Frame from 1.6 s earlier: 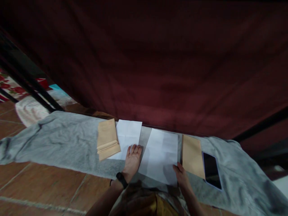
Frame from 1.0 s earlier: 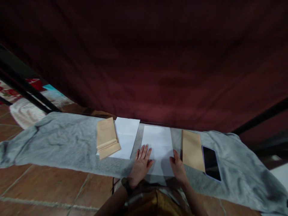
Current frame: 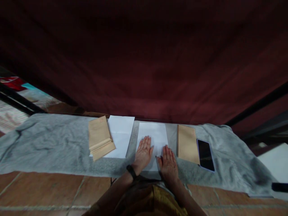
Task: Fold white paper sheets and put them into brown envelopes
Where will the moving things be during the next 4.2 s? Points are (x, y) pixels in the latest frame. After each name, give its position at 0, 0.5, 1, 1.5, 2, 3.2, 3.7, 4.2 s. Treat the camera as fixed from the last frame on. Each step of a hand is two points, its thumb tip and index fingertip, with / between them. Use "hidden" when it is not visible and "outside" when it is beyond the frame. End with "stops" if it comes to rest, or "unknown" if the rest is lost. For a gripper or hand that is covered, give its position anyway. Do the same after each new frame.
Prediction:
white paper sheet: (152, 145) (151, 145) (152, 145) (150, 146) (152, 145) (152, 145) (152, 150) (152, 143)
left hand: (152, 149)/(151, 138) (148, 136)/(147, 128) (148, 136)/(147, 129) (148, 135)/(146, 127) (154, 158)/(154, 147) (138, 165)/(144, 163) (138, 165)/(142, 160) (137, 149)/(137, 150)
right hand: (159, 159)/(164, 148) (159, 153)/(161, 144) (153, 131)/(154, 125) (155, 142)/(157, 134) (155, 157)/(154, 146) (172, 162)/(166, 153) (170, 166)/(165, 158) (167, 151)/(165, 151)

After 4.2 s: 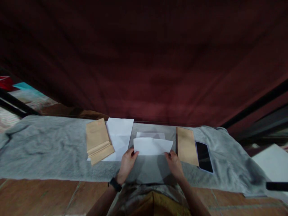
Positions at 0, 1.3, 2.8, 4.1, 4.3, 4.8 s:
left hand: (137, 152)/(137, 153) (148, 149)/(150, 140) (154, 148)/(153, 139) (142, 148)/(139, 140) (144, 150)/(143, 140) (141, 152)/(138, 143)
right hand: (167, 153)/(165, 153) (153, 150)/(152, 142) (160, 147)/(163, 139) (160, 148)/(164, 139) (158, 150)/(160, 141) (158, 154)/(162, 145)

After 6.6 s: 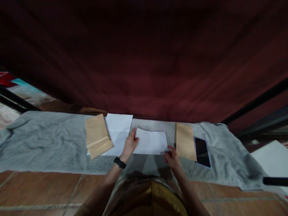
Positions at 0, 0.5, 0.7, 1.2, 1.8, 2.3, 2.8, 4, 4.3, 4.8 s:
left hand: (137, 138)/(136, 129) (150, 147)/(151, 137) (149, 145)/(148, 136) (144, 143)/(143, 134) (147, 141)/(147, 133) (148, 151)/(150, 141) (142, 155)/(140, 144) (138, 145)/(133, 140) (141, 146)/(139, 146) (142, 141)/(139, 138)
right hand: (164, 151)/(166, 147) (153, 143)/(151, 137) (153, 142)/(152, 136) (158, 142)/(160, 134) (155, 140)/(156, 133) (153, 152)/(153, 142) (158, 156)/(163, 145) stops

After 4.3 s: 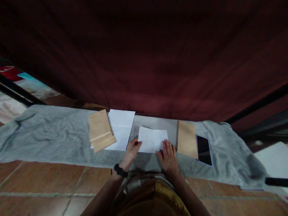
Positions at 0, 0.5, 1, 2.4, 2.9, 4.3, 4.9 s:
left hand: (143, 142)/(141, 142) (144, 137)/(141, 134) (139, 141)/(138, 131) (146, 141)/(146, 133) (145, 141)/(143, 133) stops

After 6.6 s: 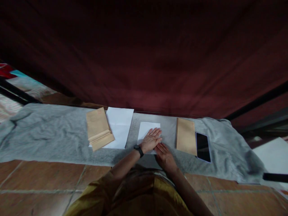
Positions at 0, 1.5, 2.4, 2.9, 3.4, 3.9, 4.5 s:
left hand: (161, 139)/(162, 133) (140, 153)/(146, 147) (139, 146)/(141, 141) (139, 139)/(139, 135) (140, 138)/(139, 133) (146, 139)/(147, 131) (148, 137)/(145, 129)
right hand: (159, 155)/(152, 147) (157, 142)/(153, 136) (162, 146)/(159, 145) (162, 139)/(161, 138) (161, 139)/(160, 136) (154, 140)/(153, 133) (155, 137)/(156, 129)

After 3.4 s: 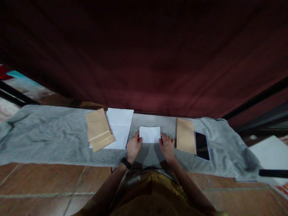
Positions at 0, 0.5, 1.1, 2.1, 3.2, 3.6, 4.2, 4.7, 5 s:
white paper sheet: (150, 135) (150, 135) (150, 135) (151, 136) (156, 122) (151, 137) stops
left hand: (140, 138)/(139, 133) (146, 139)/(148, 131) (148, 137)/(145, 129) (149, 138)/(143, 130) (151, 126)/(152, 127) (152, 146)/(153, 144) (150, 140)/(148, 131) (144, 139)/(140, 131) (151, 144)/(152, 135)
right hand: (161, 139)/(160, 136) (154, 139)/(153, 133) (155, 137)/(156, 129) (157, 144)/(159, 135) (169, 141)/(170, 133) (161, 143)/(158, 136) (157, 139)/(158, 131) (159, 139)/(161, 131) (154, 144)/(154, 136)

